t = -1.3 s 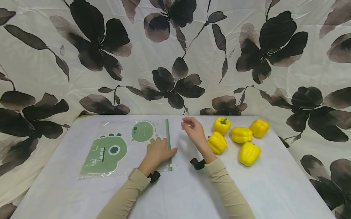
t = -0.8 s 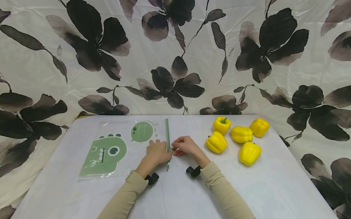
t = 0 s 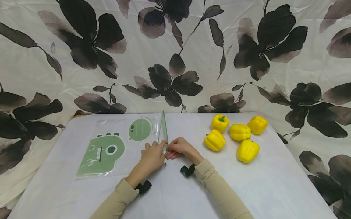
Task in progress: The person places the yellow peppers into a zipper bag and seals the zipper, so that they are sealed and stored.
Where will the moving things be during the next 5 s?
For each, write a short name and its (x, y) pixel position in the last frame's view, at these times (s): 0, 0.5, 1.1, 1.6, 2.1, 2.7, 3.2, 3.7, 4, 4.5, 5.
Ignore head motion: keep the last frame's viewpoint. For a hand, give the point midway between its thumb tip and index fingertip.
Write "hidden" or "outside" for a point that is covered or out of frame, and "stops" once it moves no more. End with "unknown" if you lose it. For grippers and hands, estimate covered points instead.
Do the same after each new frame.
yellow bell pepper: (215, 141) (215, 141) (215, 141) (213, 141) (208, 134) (184, 118) (167, 136) (163, 134) (162, 131) (159, 127) (158, 126)
left hand: (160, 148) (157, 156) (160, 152) (160, 152) (160, 151) (160, 152) (161, 154) (161, 153) stops
right hand: (162, 149) (163, 150) (199, 129) (205, 136) (201, 126) (179, 114) (165, 134) (161, 133) (160, 130) (158, 126) (158, 125)

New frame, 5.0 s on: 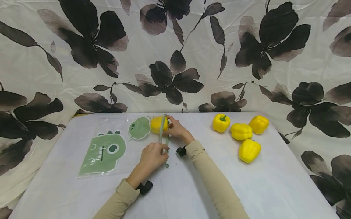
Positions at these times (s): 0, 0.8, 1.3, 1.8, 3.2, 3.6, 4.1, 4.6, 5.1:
yellow bell pepper: (250, 151) (250, 151) (250, 151) (249, 151) (232, 162) (220, 144) (198, 125) (175, 134) (168, 136)
right hand: (159, 124) (206, 117) (253, 132) (249, 148) (226, 159) (213, 142) (194, 125) (172, 133) (167, 136)

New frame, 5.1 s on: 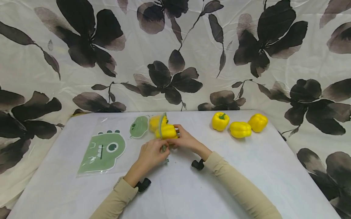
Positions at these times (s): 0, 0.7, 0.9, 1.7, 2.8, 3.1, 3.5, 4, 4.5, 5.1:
yellow bell pepper: (166, 133) (158, 132) (156, 131) (142, 127) stops
yellow bell pepper: (220, 121) (220, 121) (220, 121) (220, 121) (216, 119) (216, 119) (213, 112) (189, 118) (173, 130) (167, 134)
right hand: (165, 132) (163, 135) (162, 135) (166, 131) (208, 114) (208, 114) (207, 106) (187, 113) (170, 124) (165, 129)

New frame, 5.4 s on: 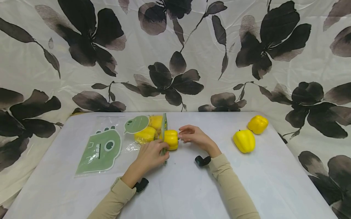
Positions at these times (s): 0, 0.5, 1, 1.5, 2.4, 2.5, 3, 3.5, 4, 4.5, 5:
yellow bell pepper: (169, 140) (166, 140) (161, 139) (156, 138) stops
yellow bell pepper: (244, 141) (244, 141) (244, 141) (244, 141) (244, 141) (244, 141) (244, 141) (242, 140) (236, 130) (216, 109) (192, 109)
right hand: (174, 133) (171, 139) (165, 136) (161, 137) (171, 132) (178, 130) (228, 121) (232, 134) (227, 122) (209, 101) (190, 102)

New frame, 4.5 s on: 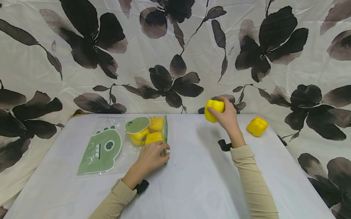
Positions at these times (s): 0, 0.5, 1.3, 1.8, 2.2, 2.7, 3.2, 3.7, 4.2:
clear zipper bag with green dinosaur print: (122, 145) (122, 145) (123, 148) (123, 152) (121, 151) (121, 149) (121, 151) stops
yellow bell pepper: (214, 111) (191, 110) (176, 126) (173, 129) (171, 130) (168, 129) (166, 129) (164, 129) (159, 129)
right hand: (209, 103) (190, 104) (175, 121) (172, 124) (174, 125) (173, 127) (171, 125) (169, 125) (166, 127)

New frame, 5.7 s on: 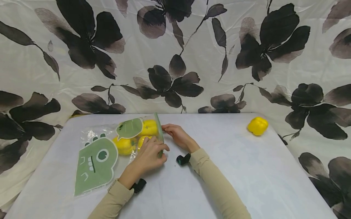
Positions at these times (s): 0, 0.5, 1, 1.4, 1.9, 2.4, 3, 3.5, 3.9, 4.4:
yellow bell pepper: (258, 126) (258, 126) (258, 126) (258, 126) (258, 126) (258, 126) (259, 127) (259, 127) (251, 116) (222, 109)
right hand: (159, 128) (161, 128) (164, 128) (161, 129) (167, 127) (220, 107) (255, 124) (252, 125) (243, 115) (214, 110)

